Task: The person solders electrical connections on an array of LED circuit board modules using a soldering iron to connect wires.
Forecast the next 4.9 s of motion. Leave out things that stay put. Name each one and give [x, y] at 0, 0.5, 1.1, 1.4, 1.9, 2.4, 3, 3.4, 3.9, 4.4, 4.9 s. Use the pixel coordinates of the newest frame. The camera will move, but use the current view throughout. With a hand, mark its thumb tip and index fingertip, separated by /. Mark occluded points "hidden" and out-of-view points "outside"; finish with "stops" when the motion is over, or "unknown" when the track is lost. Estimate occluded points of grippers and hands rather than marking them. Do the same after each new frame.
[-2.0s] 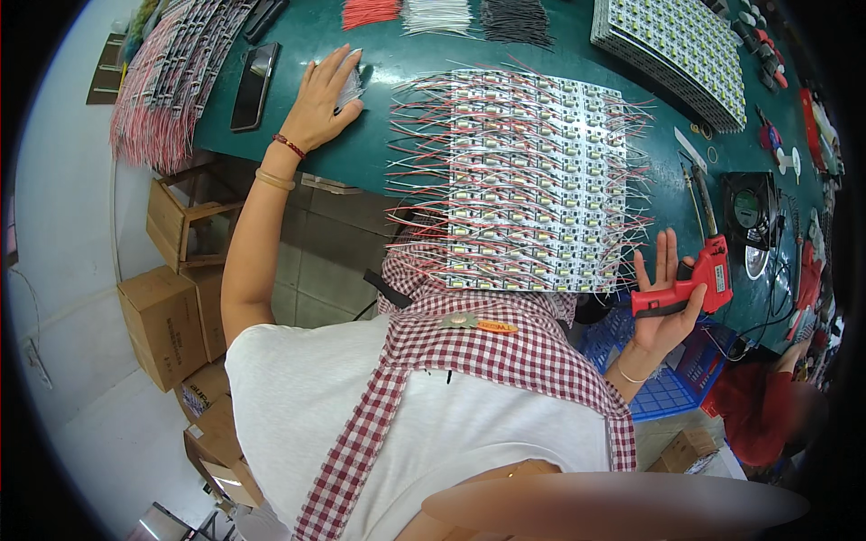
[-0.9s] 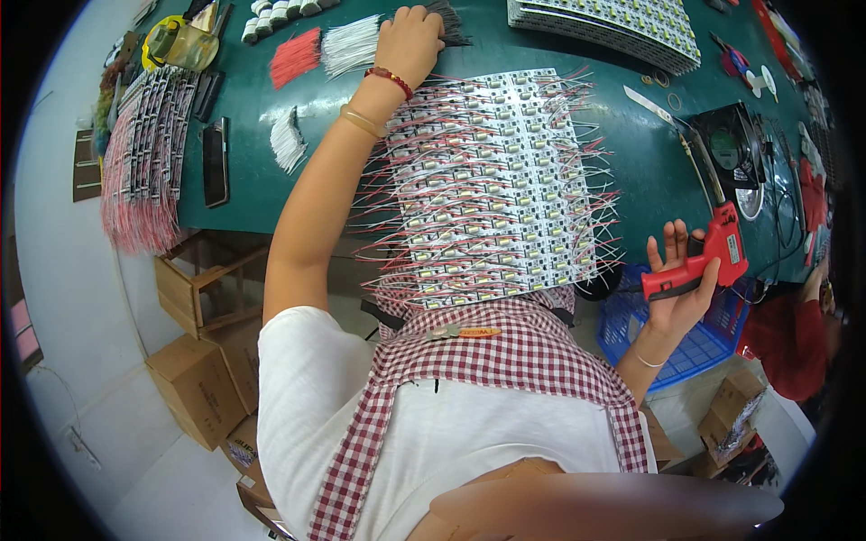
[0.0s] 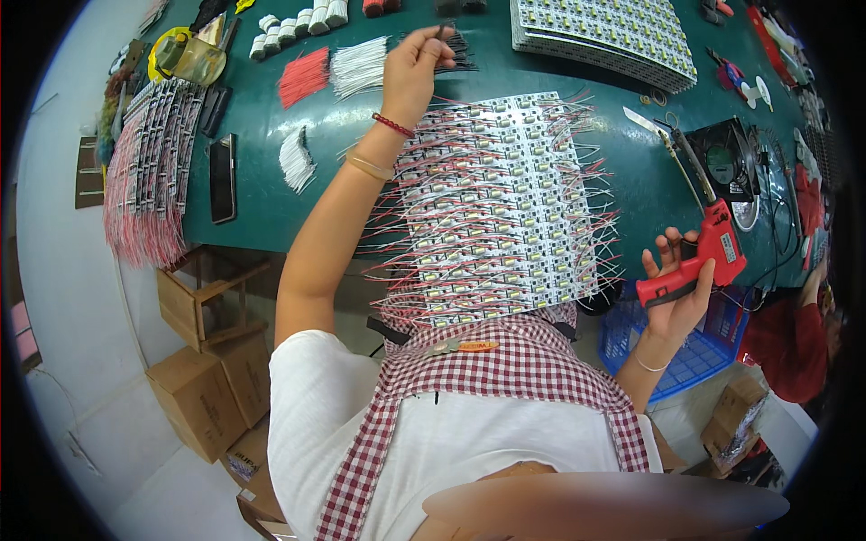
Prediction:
red soldering gun: [719, 241] [721, 241] [726, 213] [689, 190] [655, 182] [636, 192] [636, 186] [622, 185] [618, 186] [619, 184] [615, 198]
small bunch of black wires: [452, 46] [453, 58] [532, 118] [563, 177] [563, 208] [582, 231] stops
left hand: [436, 40]/[448, 36] [442, 61]/[452, 56] [527, 123]/[532, 127] [548, 175]/[554, 176] [552, 210]/[560, 209] [575, 236]/[575, 240] [569, 234]/[571, 237] [567, 236]/[572, 235] [566, 237]/[569, 233] [573, 238]/[576, 235] [573, 239]/[571, 234]
right hand: [713, 263]/[689, 235] [714, 263]/[689, 234] [711, 235]/[686, 200] [665, 213]/[646, 183] [625, 209]/[618, 190] [597, 226]/[604, 212] [596, 225]/[603, 203] [589, 224]/[594, 202] [586, 226]/[590, 212] [589, 225]/[592, 206] [587, 238]/[598, 217]

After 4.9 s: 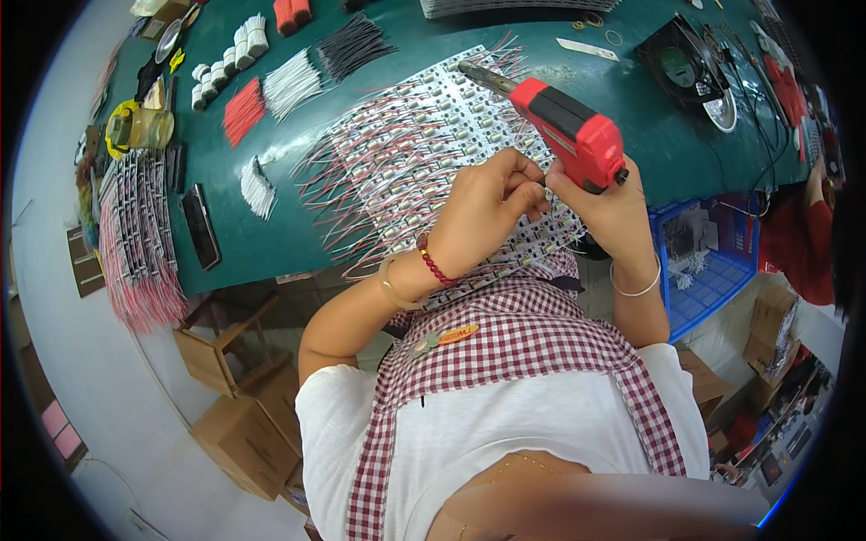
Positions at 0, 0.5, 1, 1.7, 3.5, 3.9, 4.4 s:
red soldering gun: [568, 131] [622, 94] [575, 86] [574, 97] [584, 106] [607, 102] [585, 107]
small bunch of black wires: [541, 180] [452, 103] [450, 74] [457, 75] hidden [465, 82] [466, 82]
left hand: [537, 186]/[534, 182] [447, 108]/[445, 103] [426, 87]/[441, 77] [436, 88]/[449, 78] unknown
right hand: [550, 181]/[556, 156] [590, 129]/[585, 114] [558, 113]/[562, 125] [554, 125]/[561, 136] [564, 133]/[566, 147] [587, 128]/[583, 136] [565, 133]/[566, 143]

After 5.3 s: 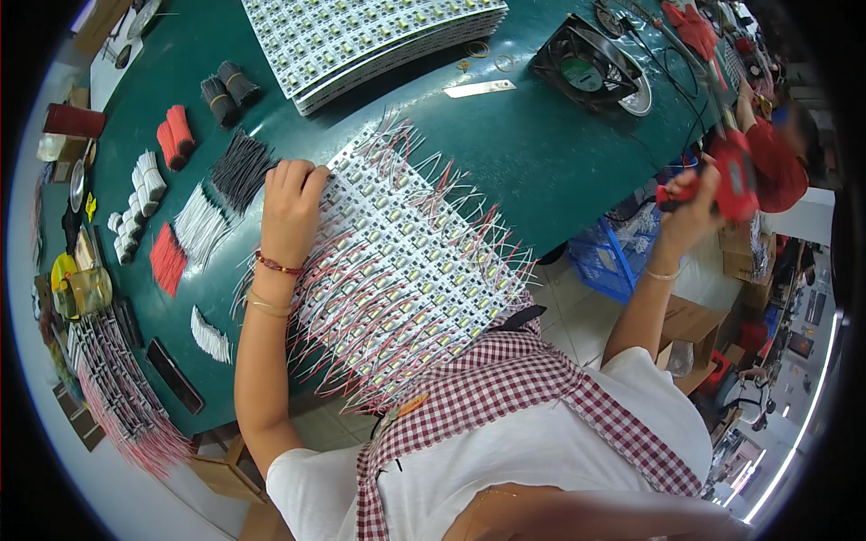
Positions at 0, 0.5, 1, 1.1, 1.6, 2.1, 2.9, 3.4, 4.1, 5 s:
red soldering gun: [731, 176] [636, 150] [453, 147] [451, 151] [452, 152] [460, 146] [477, 166] [475, 173] stops
small bunch of black wires: [330, 173] [334, 170] [335, 165] [337, 165] [336, 164] [341, 169] [349, 177] stops
right hand: [712, 167]/[704, 156] [623, 170]/[597, 142] [442, 183]/[450, 196] [441, 187]/[452, 198] [441, 189]/[450, 194] [447, 184]/[452, 191] [464, 204]/[470, 211] stops

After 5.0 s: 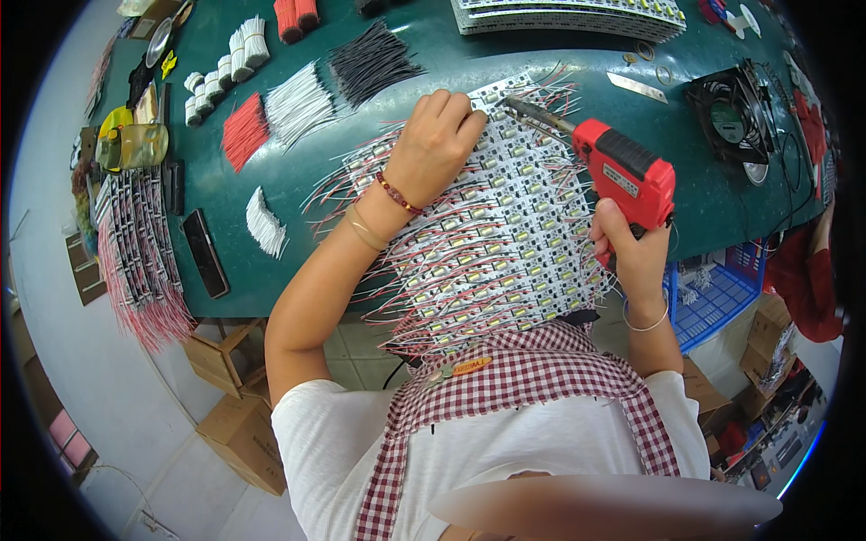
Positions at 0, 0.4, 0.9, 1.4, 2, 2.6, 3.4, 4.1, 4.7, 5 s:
red soldering gun: [625, 172] [626, 180] [623, 194] [622, 198] [641, 214] [626, 226] [633, 244] [626, 252] [642, 260] [638, 270]
small bunch of black wires: [489, 115] [488, 115] [496, 130] [496, 131] [498, 139] [505, 150] [513, 166] [511, 169] stops
left hand: [468, 130]/[481, 119] [462, 130]/[479, 118] [468, 146]/[488, 133] [473, 149]/[484, 135] [472, 152]/[489, 140] [481, 162]/[497, 152] [489, 183]/[501, 173] [492, 186]/[499, 177] [490, 181]/[502, 173] [493, 191]/[502, 179]
right hand: [597, 199]/[599, 202] [598, 207]/[600, 207] [596, 221]/[600, 221] [599, 225]/[599, 228] [614, 239]/[613, 234] [600, 251]/[600, 254] [609, 269]/[604, 261] [602, 272]/[597, 286] [610, 282]/[610, 278] [607, 292]/[605, 290]

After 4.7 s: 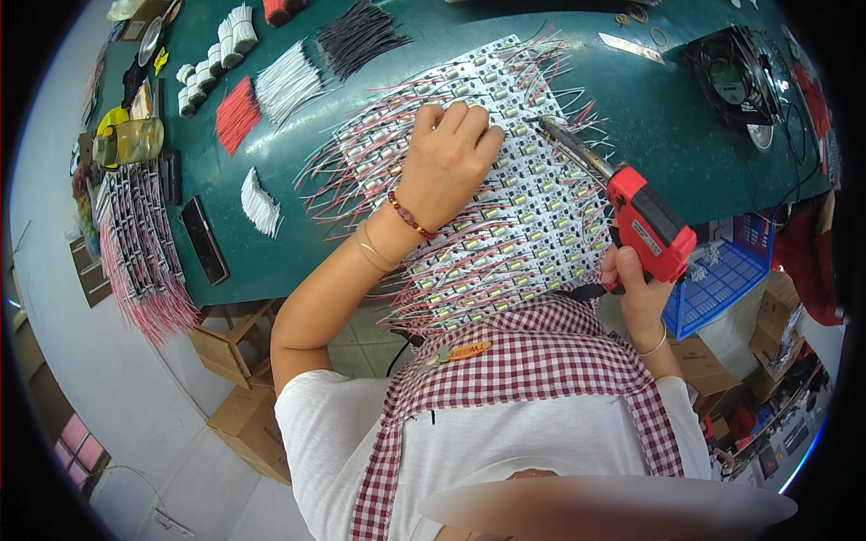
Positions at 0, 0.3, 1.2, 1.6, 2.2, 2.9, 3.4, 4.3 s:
red soldering gun: [649, 225] [645, 236] [643, 242] [633, 240] [638, 242] [638, 256] [634, 266] [649, 269]
small bunch of black wires: [505, 131] [508, 136] [514, 150] [514, 151] [513, 150] [522, 164] stops
left hand: [484, 145]/[496, 136] [487, 155]/[496, 141] [494, 167]/[501, 154] [492, 168]/[503, 156] [490, 168]/[503, 155] [495, 175]/[514, 168] [497, 176]/[516, 170] [501, 181]/[510, 170]
right hand: [616, 249]/[616, 244] [614, 260]/[611, 258] [604, 268]/[611, 247] [599, 267]/[611, 240] [600, 268]/[611, 242] [613, 275]/[608, 271] [599, 289]/[603, 273] [615, 287]/[614, 265]

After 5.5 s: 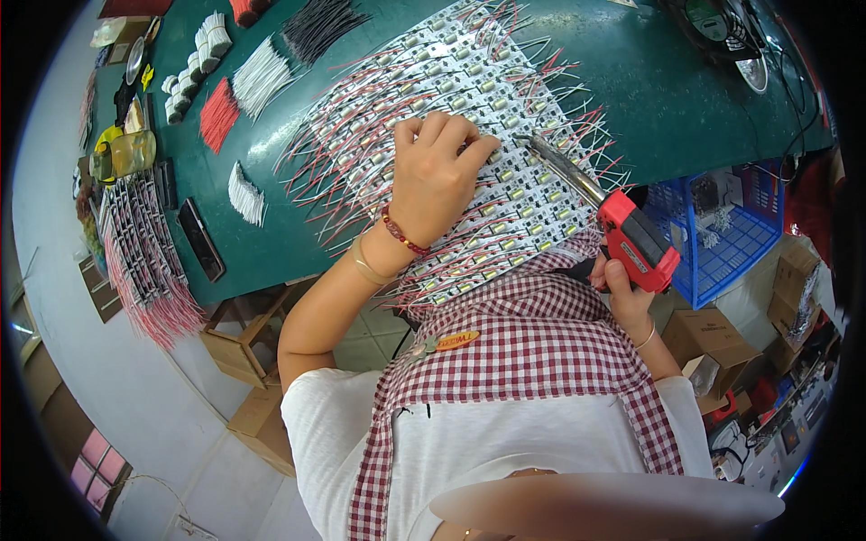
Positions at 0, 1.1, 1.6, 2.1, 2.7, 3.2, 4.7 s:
red soldering gun: [636, 241] [632, 248] [638, 243] [660, 223] [677, 226] [662, 238] [645, 248]
short black wire: hidden hidden hidden hidden hidden [482, 131] [514, 149]
left hand: [470, 153]/[494, 143] [480, 154]/[499, 147] [466, 149]/[482, 140] [293, 49]/[288, 43] [309, 7]/[307, 3] [457, 128]/[466, 120] [489, 177]/[502, 164]
right hand: [606, 263]/[604, 234] [597, 268]/[595, 259] [606, 262]/[606, 228] [629, 242]/[626, 209] [646, 242]/[638, 208] [634, 256]/[627, 219] [615, 268]/[609, 231]

